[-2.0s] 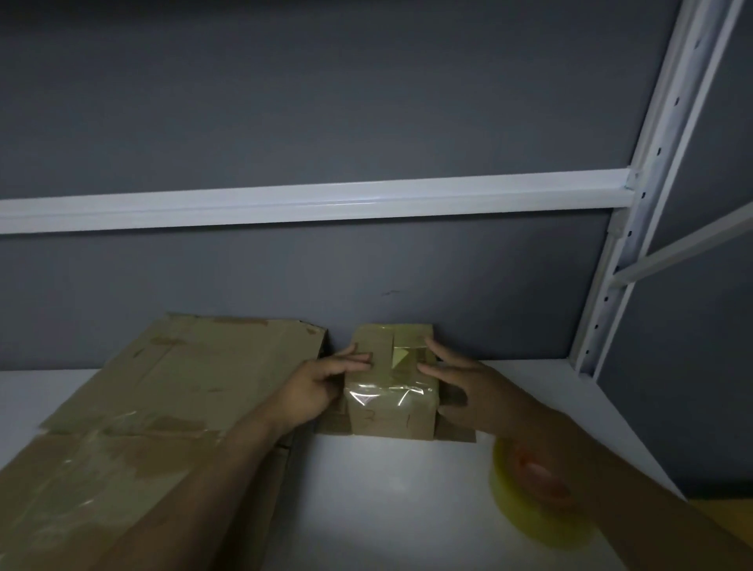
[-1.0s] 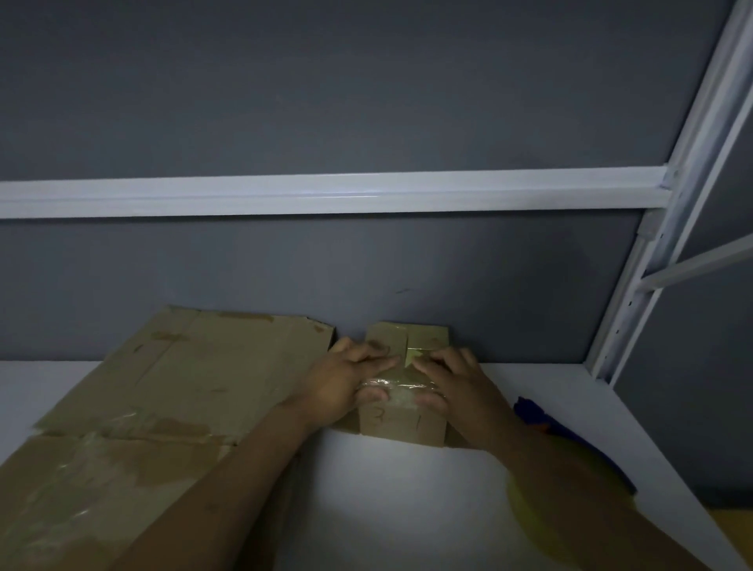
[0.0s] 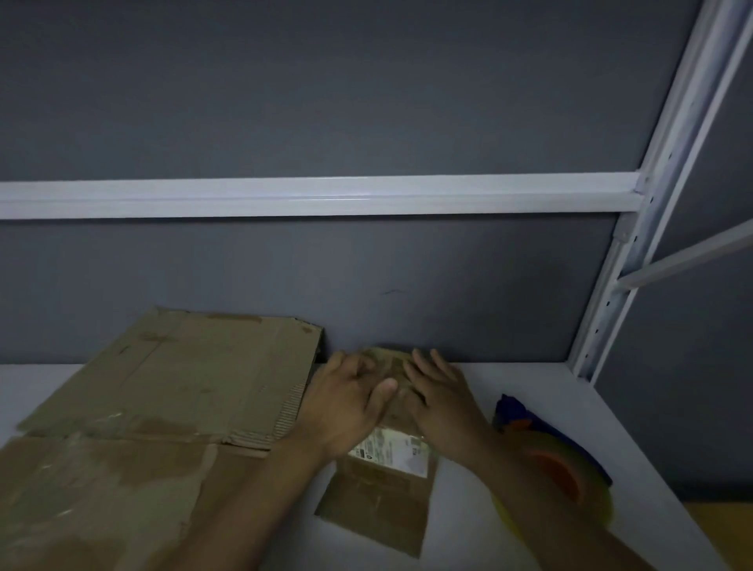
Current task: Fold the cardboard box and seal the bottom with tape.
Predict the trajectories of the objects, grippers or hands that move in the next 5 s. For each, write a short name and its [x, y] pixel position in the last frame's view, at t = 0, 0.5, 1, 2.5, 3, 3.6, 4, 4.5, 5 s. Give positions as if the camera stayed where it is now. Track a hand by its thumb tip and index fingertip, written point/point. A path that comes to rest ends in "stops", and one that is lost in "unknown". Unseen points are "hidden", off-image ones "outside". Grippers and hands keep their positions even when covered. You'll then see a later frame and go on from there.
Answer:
small cardboard box with hexagon logo: [391, 433] [395, 432] [422, 344] [414, 399] [413, 392] [376, 329] [195, 339] [20, 386] [27, 382]
left hand: [396, 377]/[391, 362] [390, 384]/[348, 348] [389, 383]/[371, 362] [371, 465]/[376, 381] [393, 425]/[356, 351] [308, 371]/[297, 327] outside outside outside
right hand: [405, 381]/[404, 355] [423, 390]/[448, 376] [470, 353]/[465, 371] [475, 470]/[458, 389] [455, 423]/[488, 357] [383, 367]/[404, 322] outside/[3, 365] outside outside

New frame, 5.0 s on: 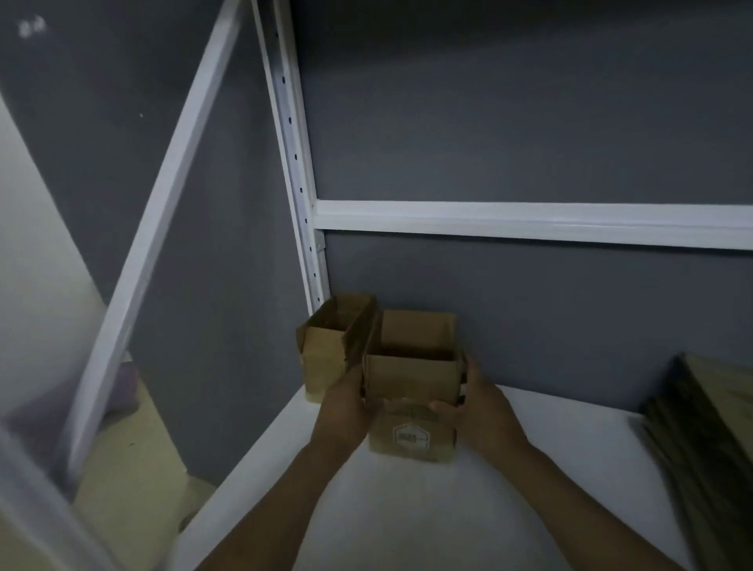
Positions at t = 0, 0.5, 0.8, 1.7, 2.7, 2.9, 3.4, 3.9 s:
small cardboard box with hexagon logo: [413, 386] [404, 359] [405, 353] [395, 347] stops
larger worn cardboard box: [725, 418] [725, 418] [725, 418] outside outside outside outside outside
left hand: [388, 396]/[375, 392] [352, 406]/[332, 354] [343, 405]/[330, 355] [719, 498]/[663, 447] outside outside unknown
right hand: [426, 402]/[456, 346] [400, 366]/[407, 313] [397, 361]/[401, 308] outside outside unknown

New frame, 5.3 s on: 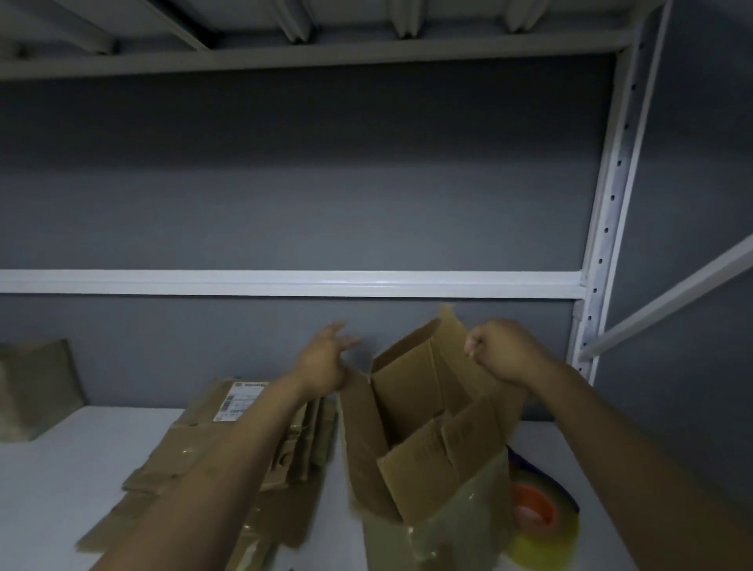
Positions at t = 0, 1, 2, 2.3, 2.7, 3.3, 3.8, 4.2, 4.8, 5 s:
larger worn cardboard box: [429, 447] [411, 474] [408, 498] [411, 489] [408, 509] [402, 508] [411, 483] [418, 475] [447, 475] [456, 476]
blue and orange tape dispenser with tape roll: [539, 511] [539, 511] [539, 511] [539, 511] [539, 511] [539, 511] [539, 511] [534, 498] [577, 408] [540, 364]
left hand: [339, 363]/[355, 331] [363, 439]/[368, 390] [339, 427]/[352, 395] [372, 391]/[359, 366] [376, 416]/[354, 385] [351, 418]/[335, 403] [426, 446]/[397, 394] [461, 470]/[432, 403] [501, 464]/[452, 398] [511, 464]/[453, 398]
right hand: [476, 349]/[464, 351] [461, 366]/[459, 370] [447, 456]/[451, 434] [458, 447]/[455, 413] [475, 421]/[484, 380] [454, 535]/[428, 461] [456, 465]/[441, 419] [546, 477]/[560, 484] [600, 412]/[621, 417] [557, 360]/[578, 356]

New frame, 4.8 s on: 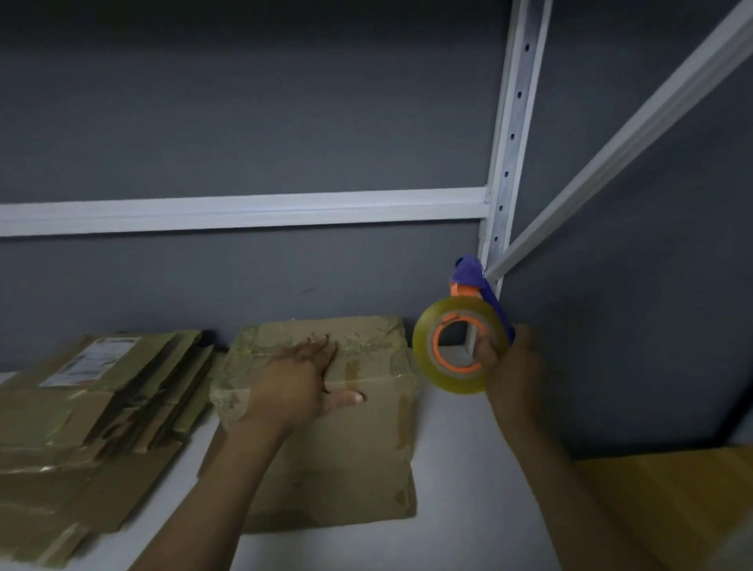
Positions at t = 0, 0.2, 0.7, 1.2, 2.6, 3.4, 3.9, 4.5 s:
blue and orange tape dispenser with tape roll: [461, 332] [418, 289] [361, 303] [333, 305] [287, 311] [295, 323] [299, 321] [340, 314]
left hand: [363, 398]/[337, 332] [369, 398]/[340, 332] [283, 285]/[317, 306] [287, 277]/[293, 288] [236, 328]/[237, 329] [238, 360]/[242, 370] [278, 388]/[268, 319] [279, 390]/[276, 322]
right hand: [480, 334]/[501, 337] [435, 284]/[460, 278] [383, 302]/[398, 271] [369, 302]/[345, 247] [312, 317]/[277, 279] [295, 332]/[275, 309] [295, 320]/[286, 305] [332, 316]/[317, 300]

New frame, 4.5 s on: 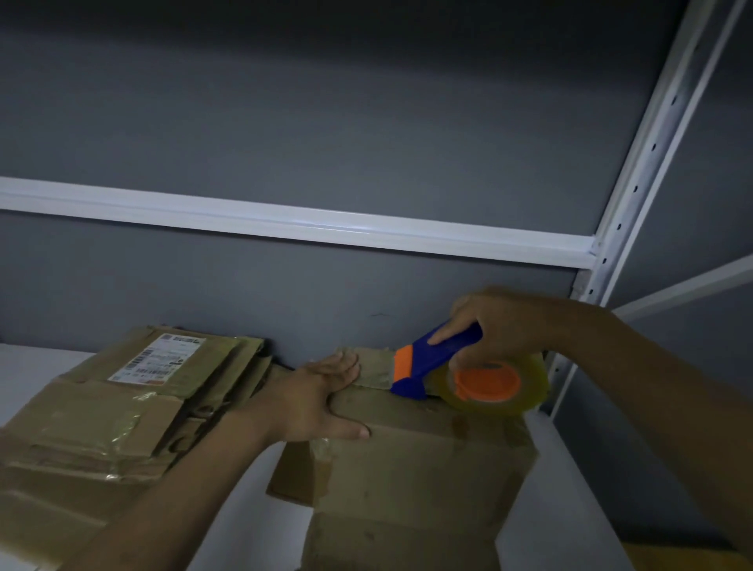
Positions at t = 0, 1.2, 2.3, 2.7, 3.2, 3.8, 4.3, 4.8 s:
larger worn cardboard box: [418, 453] [399, 439] [372, 423] [378, 425] [387, 433] [379, 442] [382, 439] [370, 453]
blue and orange tape dispenser with tape roll: [474, 370] [513, 384] [552, 440] [544, 464] [512, 515] [517, 528] [501, 489] [517, 518]
left hand: [372, 434]/[362, 352] [388, 443]/[389, 348] [433, 455]/[429, 361] [448, 466]/[452, 372] [449, 480]/[453, 375] [454, 479]/[450, 374] [457, 473]/[450, 374] [457, 470]/[444, 374]
right hand: [444, 362]/[421, 340] [460, 379]/[441, 352] [527, 426]/[512, 385] [525, 462]/[526, 409] [495, 496]/[495, 450] [501, 501]/[504, 457] [480, 479]/[493, 445] [530, 464]/[523, 457]

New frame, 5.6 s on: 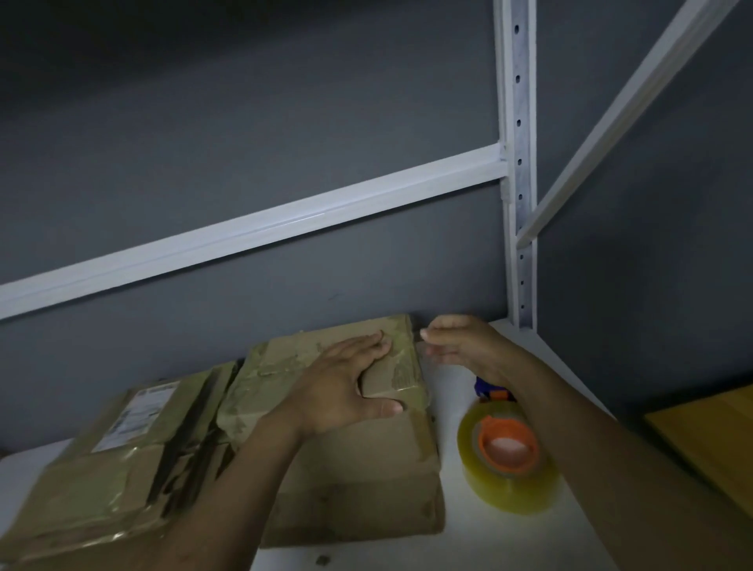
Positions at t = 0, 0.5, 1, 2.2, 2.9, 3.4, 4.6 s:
larger worn cardboard box: [341, 421] [334, 421] [330, 430] [348, 399] [337, 411] [337, 411] [334, 397]
blue and orange tape dispenser with tape roll: [507, 447] [507, 447] [507, 447] [513, 444] [471, 393] [466, 406] [440, 382]
left hand: [406, 411]/[393, 334] [404, 410]/[394, 331] [305, 433]/[295, 344] [371, 385]/[351, 364] [450, 395]/[418, 343] [357, 360]/[363, 374] [309, 390]/[293, 360]
right hand: [420, 333]/[425, 339] [407, 337]/[413, 327] [397, 356]/[394, 377] [524, 416]/[537, 422] [474, 400]/[476, 304] [457, 415]/[430, 332] [415, 382]/[369, 330]

